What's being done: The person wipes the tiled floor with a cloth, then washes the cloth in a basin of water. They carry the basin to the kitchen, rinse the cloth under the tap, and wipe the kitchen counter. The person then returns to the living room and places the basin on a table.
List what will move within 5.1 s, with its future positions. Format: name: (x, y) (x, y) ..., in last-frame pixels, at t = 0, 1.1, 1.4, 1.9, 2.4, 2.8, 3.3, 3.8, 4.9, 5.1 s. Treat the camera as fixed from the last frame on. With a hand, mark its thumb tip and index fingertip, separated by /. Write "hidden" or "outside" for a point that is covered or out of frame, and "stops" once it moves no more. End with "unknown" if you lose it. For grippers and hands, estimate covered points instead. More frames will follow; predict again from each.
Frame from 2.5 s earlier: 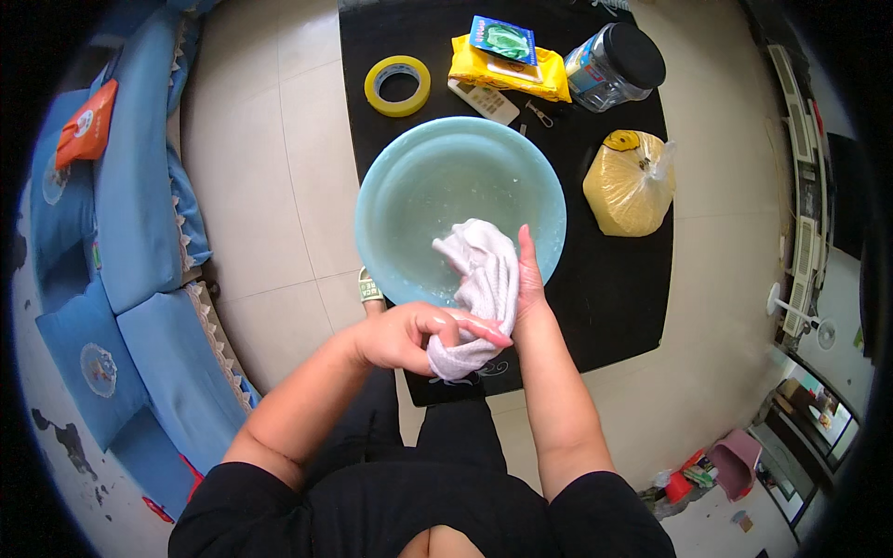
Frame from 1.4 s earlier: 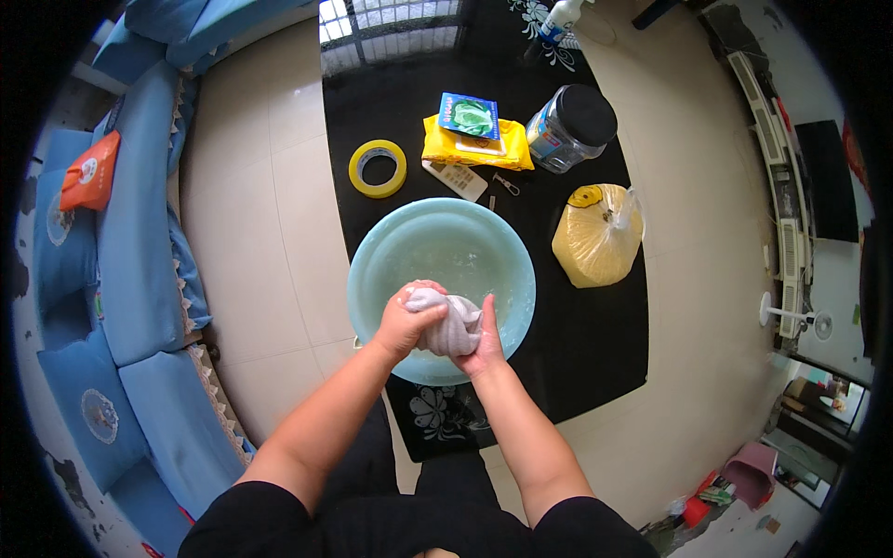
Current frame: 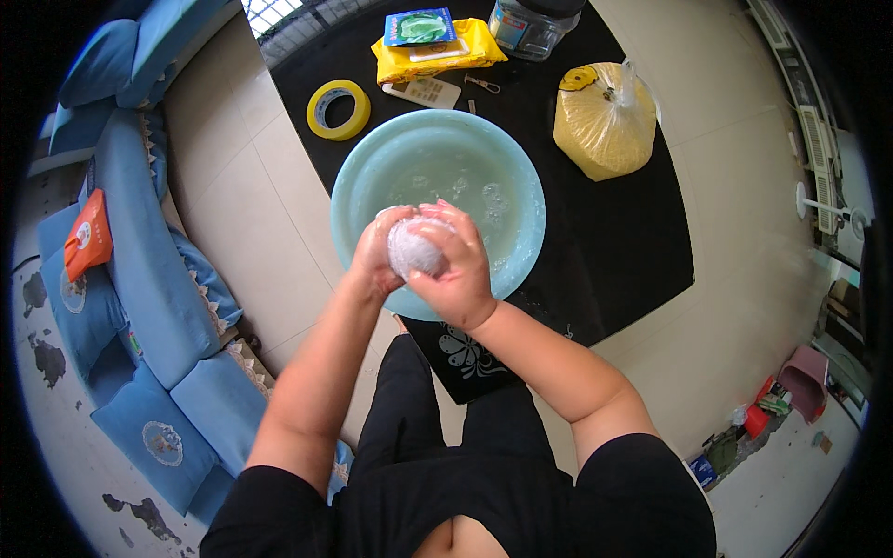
white cloth: (416, 248) (421, 283) (539, 336) (496, 319) (671, 265) (455, 338) (565, 287) (508, 314) (598, 499) (612, 526)
light blue plastic basin: (438, 212) (438, 212) (438, 212) (438, 212) (438, 212) (438, 212) (438, 212) (438, 214) (628, 464) (662, 500)
left hand: (405, 211)/(417, 212) (443, 215)/(441, 243) (500, 309)/(512, 313) (456, 345)/(451, 337) (452, 349)/(451, 345) (432, 346)/(434, 341) (369, 298)/(367, 289) (378, 259)/(380, 230) (554, 492)/(566, 459) (618, 511)/(638, 480)
right hand: (418, 264)/(419, 228) (418, 333)/(405, 318) (555, 348)/(578, 307) (506, 342)/(497, 316) (659, 276)/(676, 265) (458, 357)/(456, 344) (558, 300)/(573, 281) (502, 277)/(511, 273) (619, 484)/(625, 469) (636, 515)/(640, 505)

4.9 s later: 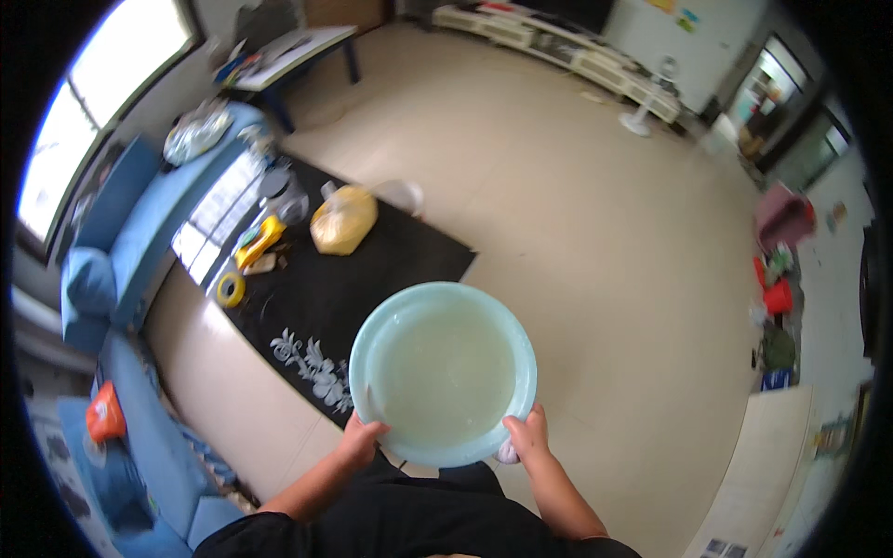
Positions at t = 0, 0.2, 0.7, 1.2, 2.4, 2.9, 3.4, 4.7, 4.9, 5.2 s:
white cloth: (508, 451) (582, 477) (677, 470) (735, 393) (777, 223) (773, 197) (776, 179) (771, 150) (769, 146) (767, 138)
light blue plastic basin: (442, 374) (563, 395) (703, 376) (755, 317) (770, 195) (767, 172) (768, 159) (764, 131) (763, 129) (761, 123)
left hand: (386, 428)/(382, 397) (493, 430)/(492, 391) (665, 377)/(664, 353) (734, 307)/(728, 295) (754, 183)/(749, 182) (756, 162)/(751, 162) (757, 153)/(752, 150) (760, 130)/(756, 129) (758, 126)/(754, 126) (755, 122)/(752, 122)
right hand: (507, 419)/(512, 407) (596, 445)/(597, 435) (698, 440)/(696, 435) (748, 380)/(747, 386) (778, 217)/(778, 221) (774, 192)/(776, 197) (775, 175)/(776, 178) (771, 147)/(771, 149) (769, 144)/(770, 145) (767, 136)/(768, 137)

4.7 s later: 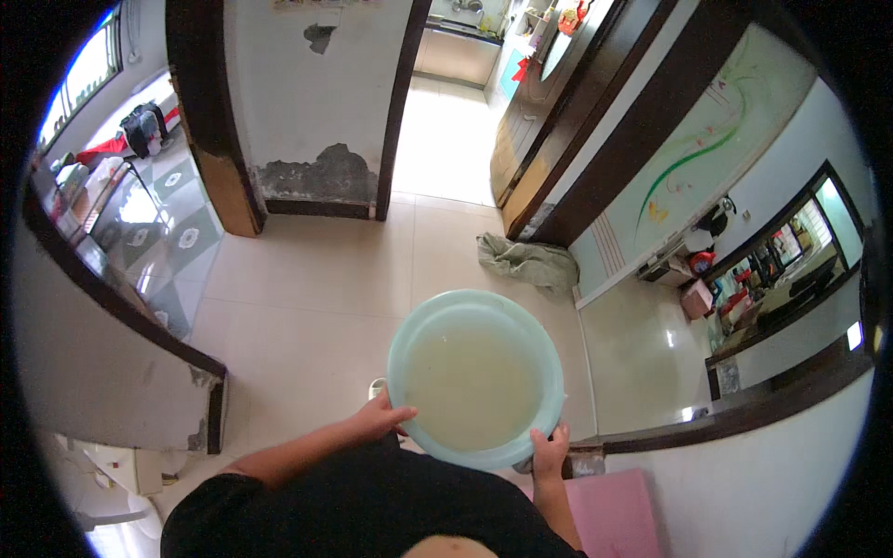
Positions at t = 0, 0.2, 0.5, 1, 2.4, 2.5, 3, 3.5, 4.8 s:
white cloth: (525, 465) (534, 397) (547, 272) (545, 162) (496, 66) (493, 63) (488, 49) (483, 41) (478, 23)
light blue plastic basin: (474, 378) (489, 304) (506, 207) (507, 127) (475, 52) (473, 51) (469, 39) (468, 34) (467, 27)
left hand: (416, 416)/(408, 380) (439, 319)/(433, 299) (468, 220)/(458, 212) (487, 130)/(477, 131) (465, 50)/(459, 53) (463, 49)/(457, 52) (462, 37)/(457, 40) (460, 31)/(456, 34) (458, 29)/(460, 31)
right hand: (531, 438)/(542, 422) (542, 359)/(552, 349) (550, 247)/(556, 244) (543, 146)/(545, 147) (495, 60)/(495, 61) (492, 57)/(493, 58) (486, 44)/(487, 46) (483, 37)/(484, 39) (477, 23)/(480, 25)

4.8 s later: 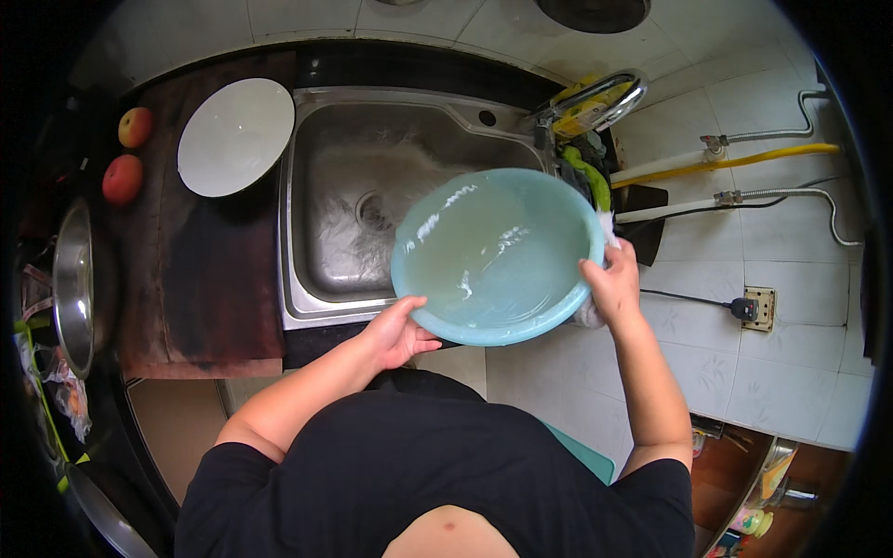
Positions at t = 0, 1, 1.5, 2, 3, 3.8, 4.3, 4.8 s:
white cloth: (593, 304) (546, 204) (579, 235) (593, 267) (571, 273) (425, 223) stops
light blue plastic basin: (497, 257) (441, 207) (482, 212) (462, 196) (417, 169) (409, 210) stops
large white bowl: (236, 137) (236, 137) (236, 137) (236, 137) (236, 137) (236, 137) (236, 137) (339, 138)
left hand: (426, 296)/(441, 301) (405, 289)/(415, 297) (426, 272)/(428, 277) (411, 261)/(422, 262) (339, 232)/(326, 191) (379, 256)/(355, 244) (299, 218)/(289, 208) (326, 193)/(322, 181)
right hand: (584, 264)/(592, 252) (533, 179)/(555, 133) (567, 216)/(576, 177) (591, 260)/(608, 232) (569, 261)/(582, 239) (494, 207)/(487, 203) (472, 201)/(463, 203) (486, 224)/(470, 227)

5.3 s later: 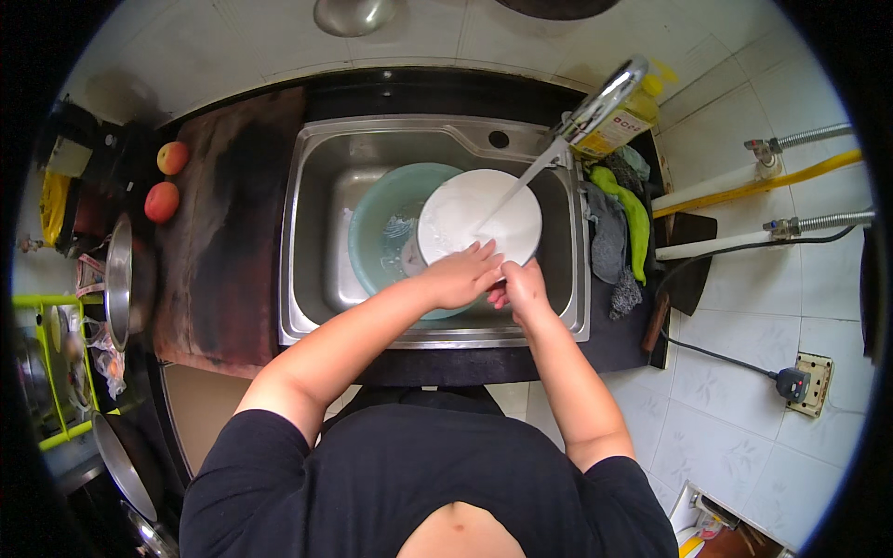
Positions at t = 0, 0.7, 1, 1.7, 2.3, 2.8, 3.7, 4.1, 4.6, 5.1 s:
large white bowl: (479, 223) (468, 227) (466, 217) (455, 242) (437, 194) (447, 198) (369, 218) (514, 346) (653, 548) outside
yellow bowl with white interior: (687, 554) (687, 554) (687, 554) (687, 554) (687, 554) (687, 554) (687, 554) (687, 554) outside outside
left hand: (490, 278)/(488, 243) (437, 240)/(426, 200) (430, 251)/(427, 218) (425, 266)/(425, 251) (420, 211)/(423, 214) (410, 223)/(414, 189) (343, 259)/(349, 254) (454, 368)/(460, 364) (631, 539)/(623, 536) (678, 557)/(670, 553)
right hand: (505, 265)/(496, 264) (492, 265)/(483, 260) (490, 249)/(477, 252) (491, 243)/(481, 243) (492, 192)/(473, 165) (501, 203)/(482, 180) (461, 250)/(472, 236) (640, 480)/(638, 473) outside outside

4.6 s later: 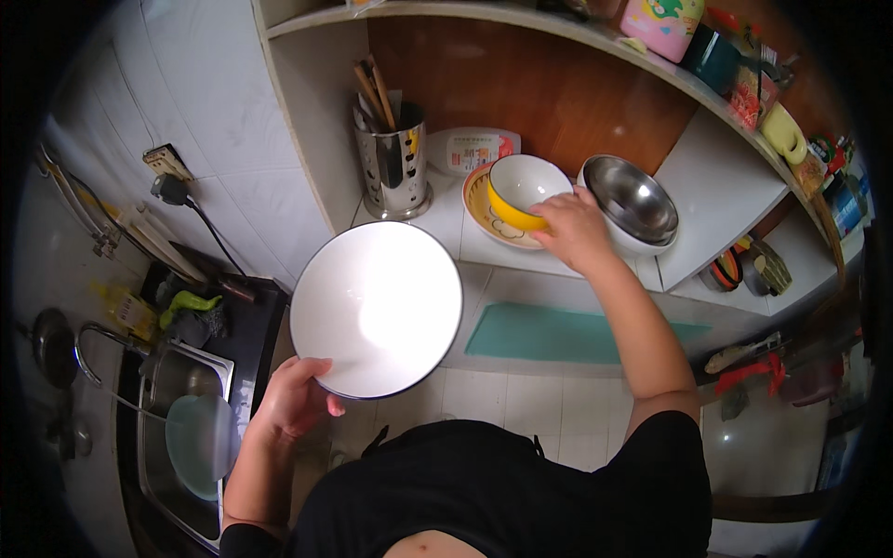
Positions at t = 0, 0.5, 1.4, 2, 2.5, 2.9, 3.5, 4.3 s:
white cloth: (213, 444) (213, 444) (213, 444) (213, 444) (213, 444) (213, 444) (213, 444) (230, 439)
large white bowl: (375, 310) (475, 217) (528, 150) (630, 182) (625, 192) (625, 192) (625, 192) hidden
yellow bowl with white interior: (529, 193) (594, 131) (676, 152) (752, 214) (655, 183) (643, 184) (576, 218) hidden
left hand: (322, 363)/(344, 364) (407, 249)/(427, 258) (466, 155)/(475, 172) (600, 171)/(599, 189) (541, 197)/(540, 224) (424, 291)/(435, 305) (292, 461)/(294, 454) (234, 553)/(234, 545)
right hand: (539, 228)/(541, 212) (597, 175)/(599, 158) (672, 197)/(674, 175) (731, 260)/(737, 253) (650, 215)/(652, 203) (644, 208)/(642, 191) (337, 394)/(326, 389) (230, 437)/(222, 426)

